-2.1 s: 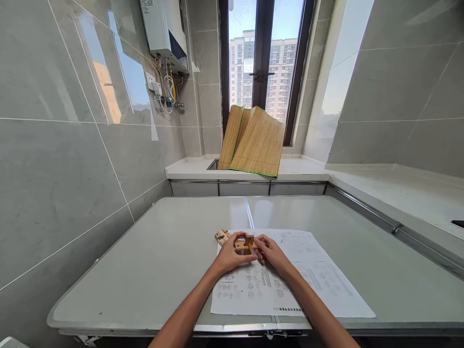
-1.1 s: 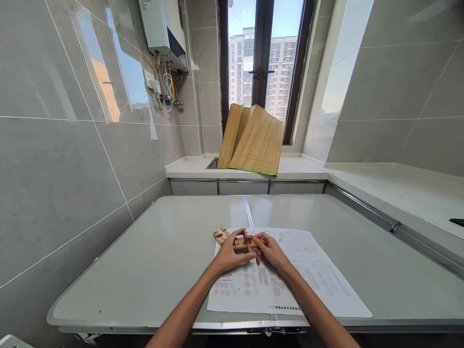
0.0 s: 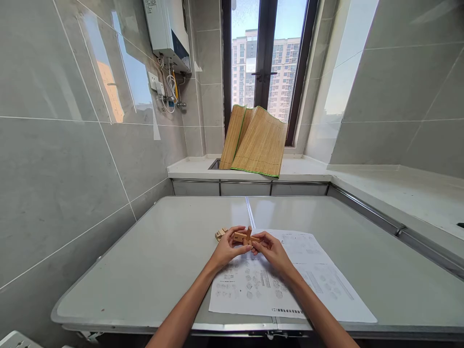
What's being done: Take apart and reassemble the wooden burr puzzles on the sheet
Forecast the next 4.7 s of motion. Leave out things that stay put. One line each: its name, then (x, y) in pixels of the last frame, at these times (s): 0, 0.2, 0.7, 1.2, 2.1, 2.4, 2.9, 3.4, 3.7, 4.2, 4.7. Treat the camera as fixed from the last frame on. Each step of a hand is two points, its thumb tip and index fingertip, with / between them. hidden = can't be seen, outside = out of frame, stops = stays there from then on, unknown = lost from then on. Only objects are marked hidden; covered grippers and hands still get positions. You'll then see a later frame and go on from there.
flat brown notched wooden slat: (249, 235) (248, 234) (249, 236) (248, 236) (252, 243) (260, 240) (254, 256) stops
flat brown notched wooden slat: (254, 240) (253, 239) (253, 239) (253, 238) (247, 241) (245, 231) (245, 233) (249, 235) (251, 236) (256, 238) (257, 237)
flat brown notched wooden slat: (239, 237) (238, 237) (238, 238) (238, 239) (240, 242) (237, 236) (244, 240) (251, 246) (246, 253) stops
left hand: (251, 248)/(247, 230) (251, 248)/(246, 229) (252, 251)/(247, 228) (252, 253)/(246, 229) (250, 245)/(249, 232) (238, 232)/(239, 226) (247, 244)/(240, 225) (255, 264)/(247, 232) (249, 257)/(258, 238) (244, 252)/(261, 242) (245, 251)/(262, 241)
right hand: (254, 242)/(253, 240) (255, 242)/(253, 239) (255, 241)/(253, 239) (255, 240)/(253, 238) (251, 256)/(249, 229) (252, 250)/(255, 227) (254, 239)/(252, 233) (257, 236)/(258, 237) stops

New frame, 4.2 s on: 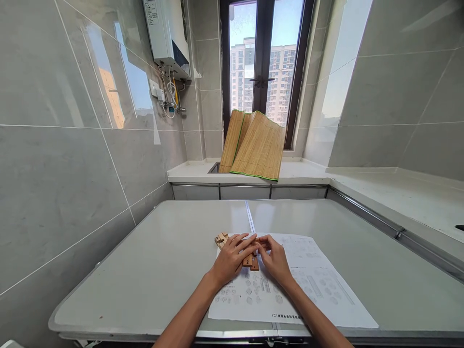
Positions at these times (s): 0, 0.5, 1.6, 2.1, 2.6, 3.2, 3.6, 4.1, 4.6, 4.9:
flat brown notched wooden slat: (254, 263) (254, 263) (254, 263) (254, 263) (246, 256) (230, 255) stops
flat brown notched wooden slat: (256, 242) (257, 241) (263, 252) (259, 256) (251, 259) (237, 262) stops
flat brown notched wooden slat: (247, 259) (248, 257) (241, 243) (243, 258) (242, 252) (216, 246) stops
left hand: (244, 256)/(261, 246) (245, 255)/(261, 245) (243, 244)/(241, 254) (242, 247)/(243, 242) (250, 266)/(250, 250) (226, 236)/(227, 231) (231, 242)/(227, 231) (229, 240)/(225, 230) (226, 240)/(221, 229) (226, 239)/(221, 228)
right hand: (256, 242)/(256, 243) (257, 241)/(257, 242) (266, 240)/(261, 241) (260, 246)/(257, 245) (256, 246)/(254, 247) (256, 249)/(253, 251) stops

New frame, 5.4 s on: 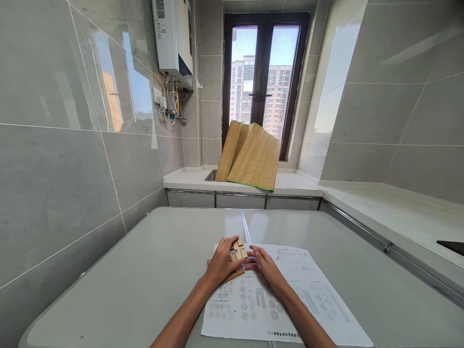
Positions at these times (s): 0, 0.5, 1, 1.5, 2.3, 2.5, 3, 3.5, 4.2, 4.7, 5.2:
light wooden burr puzzle: (238, 251) (248, 254) (235, 247) (238, 251) (240, 255) (245, 252) (254, 261) (260, 248) (250, 245) stops
small light wooden puzzle stick: hidden hidden (256, 250) (249, 260) (252, 265) (252, 265) (252, 265) (252, 265) (252, 265) (252, 265) hidden
left hand: (245, 259)/(240, 239) (255, 266)/(250, 244) (236, 237)/(241, 241) (238, 241)/(242, 248) (242, 242)/(246, 252) (242, 243)/(246, 254) (243, 244)/(248, 253) (251, 252)/(253, 267) (248, 249)/(247, 260) (255, 255)/(251, 265) (257, 259)/(252, 266)
right hand: (255, 249)/(248, 249) (253, 253)/(246, 250) (253, 252)/(251, 253) (253, 260)/(250, 263) (266, 242)/(255, 249) (264, 244)/(252, 248) (260, 252)/(247, 256) (267, 243)/(254, 242) (266, 244)/(264, 238) (259, 248)/(258, 255) (259, 248)/(258, 258)

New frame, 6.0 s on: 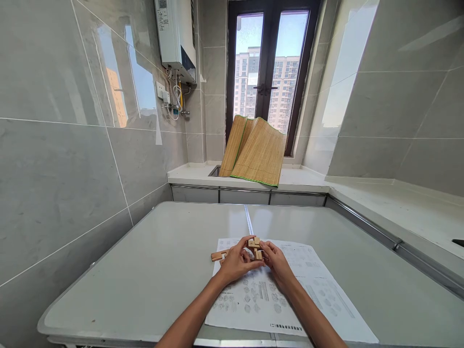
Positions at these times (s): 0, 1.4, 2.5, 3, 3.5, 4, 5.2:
light wooden burr puzzle: (255, 247) (251, 246) (239, 238) (245, 243) (249, 242) (248, 244) (250, 248)
left hand: (263, 265)/(255, 239) (257, 255)/(251, 241) (240, 236)/(240, 232) (244, 239)/(245, 236) (249, 243)/(248, 237) (257, 256)/(248, 235) (258, 262)/(254, 238)
right hand: (261, 242)/(262, 251) (261, 243)/(258, 241) (258, 247)/(256, 252) (258, 245)/(255, 246) (257, 246)/(257, 247) (259, 243)/(254, 246) (259, 242)/(253, 250)

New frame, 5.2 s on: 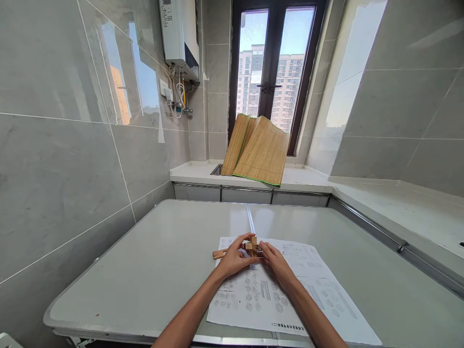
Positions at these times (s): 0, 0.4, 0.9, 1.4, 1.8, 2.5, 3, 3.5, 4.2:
flat brown notched wooden slat: (242, 266) (242, 266) (242, 266) (242, 266) (242, 266) (239, 268) (241, 269) (247, 255) (259, 236)
flat brown notched wooden slat: (219, 254) (219, 254) (219, 254) hidden hidden (233, 243) (238, 237) (235, 234) (252, 241)
light wooden burr puzzle: (252, 246) (259, 240) (298, 243) (311, 248) (304, 249) stops
left hand: (260, 261)/(256, 236) (256, 253)/(250, 234) (247, 248)/(247, 247) (235, 240)/(230, 245) (234, 241)/(231, 251) (234, 234)/(238, 239) (238, 232)/(242, 234) (236, 229)/(240, 236) (250, 241)/(252, 249)
right hand: (261, 241)/(255, 248) (267, 240)/(264, 245) (294, 240)/(294, 246) (295, 244)/(298, 248) (282, 243)/(287, 246) (246, 269)/(246, 264) (244, 274)/(245, 268) (251, 256)/(252, 258) (263, 242)/(258, 234)

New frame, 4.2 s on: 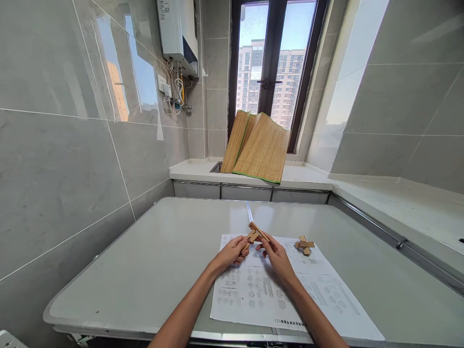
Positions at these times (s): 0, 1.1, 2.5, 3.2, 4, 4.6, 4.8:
flat brown notched wooden slat: (237, 256) (237, 256) (237, 256) (237, 256) (236, 259) (257, 231) (258, 233)
flat brown notched wooden slat: (260, 233) (255, 237) (251, 241) (235, 226) (235, 225) (241, 232) (242, 234)
flat brown notched wooden slat: (252, 238) (252, 241) (256, 235) (236, 223) (235, 221) (244, 228) (246, 229)
left hand: (250, 238)/(252, 246) (252, 241)/(252, 249) (252, 240)/(256, 246) (237, 228)/(239, 233) (238, 230)/(240, 229) (246, 236)/(249, 239) (247, 238)/(250, 241)
right hand: (263, 239)/(258, 231) (263, 246)/(257, 232) (257, 249)/(254, 245) (249, 259)/(245, 246) (247, 258)/(245, 259) (264, 238)/(261, 233) (264, 238)/(260, 232)

